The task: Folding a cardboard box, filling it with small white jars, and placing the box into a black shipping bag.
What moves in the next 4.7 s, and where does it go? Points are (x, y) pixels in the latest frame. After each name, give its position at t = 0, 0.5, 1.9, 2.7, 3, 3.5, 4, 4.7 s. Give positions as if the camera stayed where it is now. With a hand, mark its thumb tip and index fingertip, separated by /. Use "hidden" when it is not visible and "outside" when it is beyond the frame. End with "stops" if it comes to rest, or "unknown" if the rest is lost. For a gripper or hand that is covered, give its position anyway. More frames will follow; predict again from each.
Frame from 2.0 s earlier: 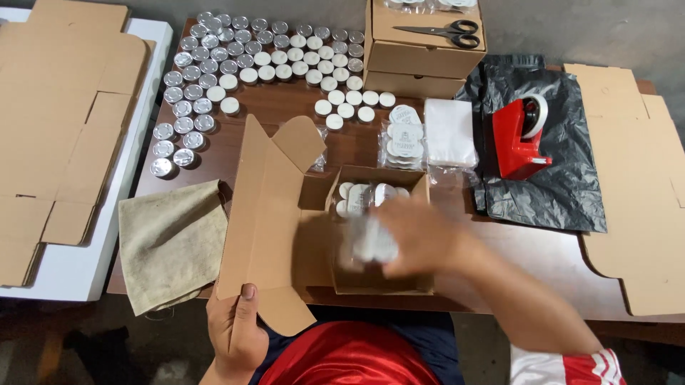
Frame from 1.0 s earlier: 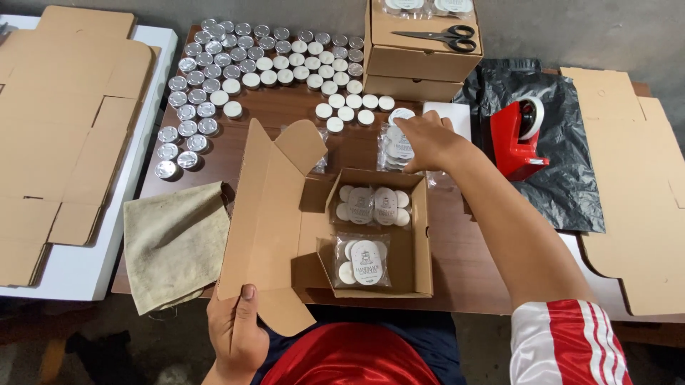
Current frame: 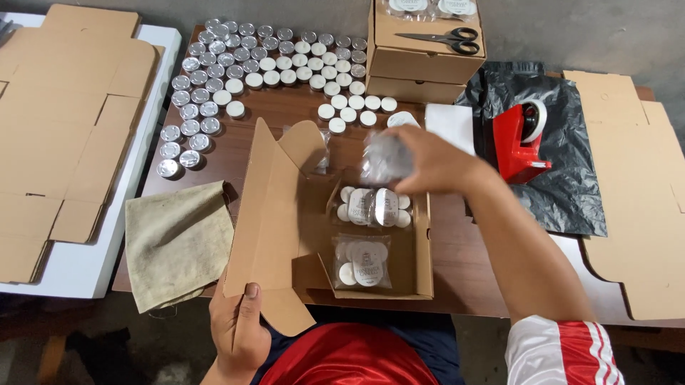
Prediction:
clear packet of white jars: (386, 158) (364, 205) (398, 265) stops
clear packet of white jars: (323, 156) (323, 156) (323, 156) (323, 156) (323, 156) (322, 153) (314, 157) (345, 114)
left hand: (250, 287)/(267, 271) (248, 287)/(257, 267) (247, 286)/(258, 260) (245, 285)/(253, 268) (245, 285)/(263, 280) (243, 292)/(248, 261) (236, 294)/(247, 291) (235, 291)/(253, 287)
right hand: (397, 189)/(379, 142) (370, 215)/(354, 184) (355, 242)/(370, 217) (368, 211)/(355, 195) (352, 224)/(330, 222) (340, 150)/(319, 128) (313, 168)/(306, 153) (350, 145)/(345, 84)

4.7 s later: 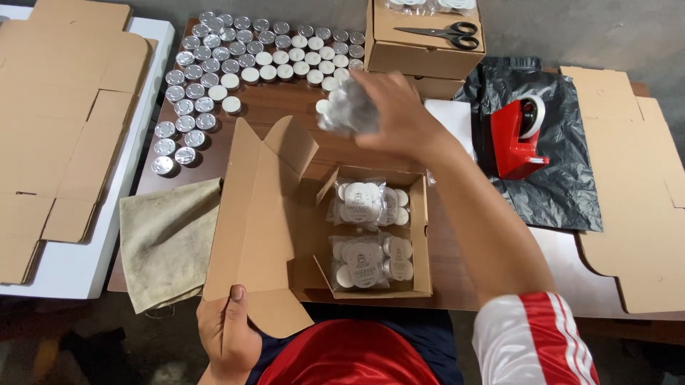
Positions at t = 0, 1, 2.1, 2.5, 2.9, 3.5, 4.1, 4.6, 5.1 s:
brown cardboard box: (358, 232) (359, 231) (358, 232) (359, 235) (359, 227) (361, 235) (359, 250) (357, 245) (353, 246)
clear packet of white jars: (348, 109) (387, 238) (364, 264) (352, 277) stops
clear packet of white jars: (359, 203) (359, 203) (350, 200) (384, 235) stops
left hand: (236, 289)/(254, 285) (241, 289)/(238, 257) (243, 286)/(249, 258) (244, 278)/(257, 257) (256, 193)/(273, 189) (315, 161)/(312, 131) (310, 216)/(310, 183) (309, 199)/(310, 172) (300, 202)/(309, 176)
right hand: (352, 141)/(346, 78) (387, 274)/(374, 218) (345, 225)/(341, 203) (339, 188)/(330, 175) (429, 212)/(431, 213) (418, 197)/(439, 162) (407, 221)/(415, 193) (413, 297)/(420, 192) (412, 297)/(426, 202)

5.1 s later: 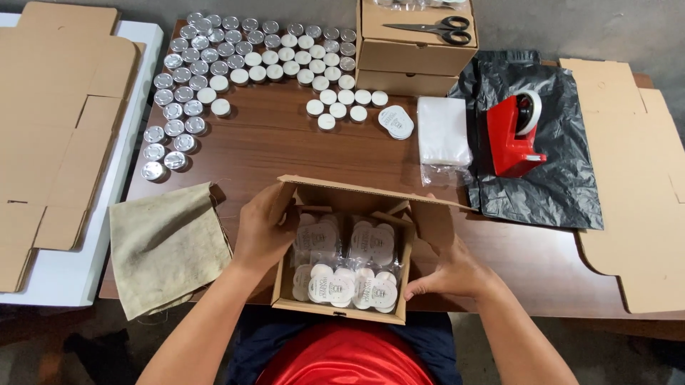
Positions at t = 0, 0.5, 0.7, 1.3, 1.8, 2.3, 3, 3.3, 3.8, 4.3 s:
brown cardboard box: (345, 251) (345, 247) (345, 242) (344, 247) (343, 251) (349, 264) (344, 284) (344, 283) (348, 229) (335, 198)
left hand: (290, 207)/(299, 181) (294, 217)/(296, 192) (288, 214)/(293, 196) (289, 228)/(278, 191) (278, 242)/(293, 194) (296, 247)/(292, 210) (267, 278)/(298, 260) outside/(291, 254) (314, 276)/(303, 227) (312, 250)/(290, 202)
right hand: (406, 302)/(419, 205) (398, 289)/(414, 225) (401, 287)/(427, 218) (406, 287)/(417, 235) (406, 288)/(426, 227) (402, 304)/(416, 228) (395, 327)/(394, 266) (401, 369)/(398, 257) (383, 280)/(393, 228) (426, 228)/(443, 190)

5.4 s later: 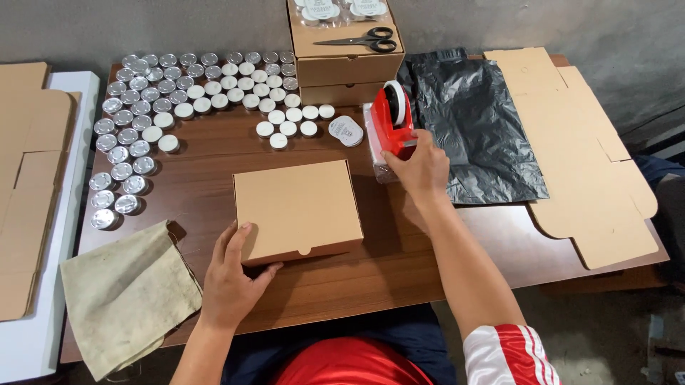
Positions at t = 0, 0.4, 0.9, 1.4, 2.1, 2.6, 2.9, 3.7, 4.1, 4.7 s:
brown cardboard box: (299, 212) (299, 216) (299, 218) (299, 218) (276, 211) stops
black shipping bag: (476, 128) (478, 124) (477, 127) (478, 123) (503, 247) (379, 203) (336, 235) (334, 269) (324, 299) (195, 280)
left hand: (277, 265)/(248, 227) (284, 272)/(249, 225) (289, 279)/(245, 229) (290, 279)/(245, 230) (342, 241)/(356, 177) (287, 224)/(291, 230) (261, 246)/(260, 223) (296, 271)/(290, 244) (277, 276)/(275, 232) (50, 247)/(35, 227)
right hand: (385, 154)/(415, 133) (451, 184)/(465, 164) (466, 179)/(465, 172) (486, 178)/(491, 177) outside (512, 135)/(510, 136) (434, 178)/(452, 151) (342, 313)/(341, 263) (357, 214)/(351, 197) (382, 281)/(360, 229)

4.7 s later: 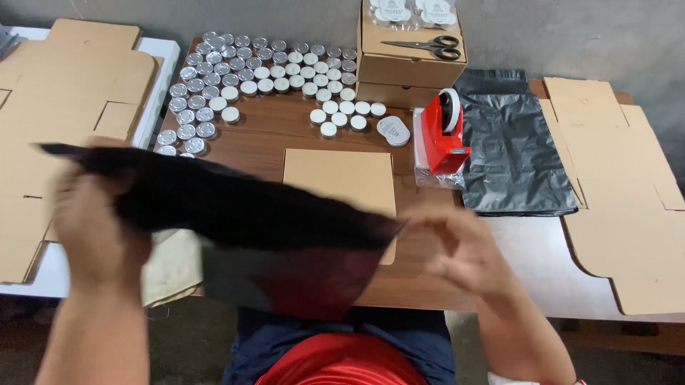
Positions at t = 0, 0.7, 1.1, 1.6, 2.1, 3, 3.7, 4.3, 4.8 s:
brown cardboard box: (340, 184) (338, 197) (333, 194) (327, 207) (353, 212) (559, 253) (458, 236) (445, 234) (431, 229)
black shipping bag: (252, 230) (183, 243) (192, 254) (257, 285) (268, 276) (286, 206) (284, 207) (272, 198) (267, 200)
left hand: (135, 178)/(129, 158) (65, 195)/(63, 203) (113, 199)/(120, 192) (262, 201)/(259, 196) (281, 193)/(276, 194) (380, 181)/(383, 181) (355, 258)/(351, 229) (332, 261)/(337, 238) (326, 255)/(332, 244)
right hand: (421, 267)/(404, 217) (376, 252)/(371, 176) (371, 242)/(367, 178) (369, 261)/(365, 186) (390, 266)/(392, 195) (570, 335)/(627, 288) (474, 298)/(507, 249) (462, 298)/(495, 248) (451, 297)/(486, 244)

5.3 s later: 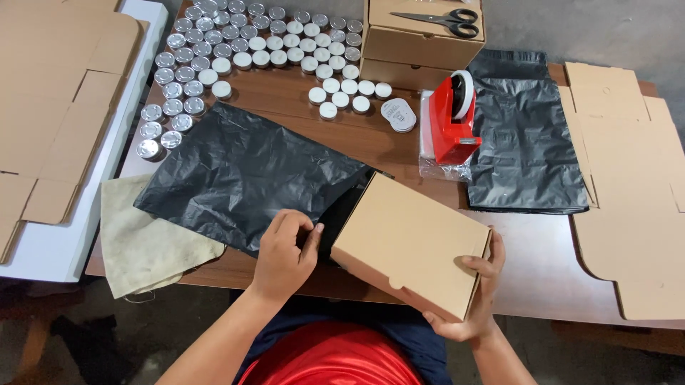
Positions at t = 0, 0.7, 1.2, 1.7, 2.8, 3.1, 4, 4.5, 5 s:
brown cardboard box: (413, 245) (399, 256) (395, 258) (399, 246) (387, 244) (381, 245) (372, 263) (353, 252) (353, 252)
black shipping bag: (255, 182) (252, 177) (259, 168) (295, 120) (295, 144) (290, 143) (260, 184) (265, 165) (266, 161)
left hand: (317, 227)/(310, 234) (326, 217)/(333, 198) (346, 201)/(345, 204) (334, 203)/(348, 196) (331, 262)/(306, 232) (312, 252)/(315, 247) (308, 253)/(254, 228) (295, 269)/(275, 247) (289, 263)/(278, 233)
right hand: (429, 312)/(463, 262) (422, 318)/(451, 269) (418, 321)/(448, 269) (389, 304)/(437, 270) (365, 300)/(416, 269) (357, 301)/(411, 271) (352, 326)/(402, 286) (428, 227)/(432, 206) (366, 183)/(357, 181)

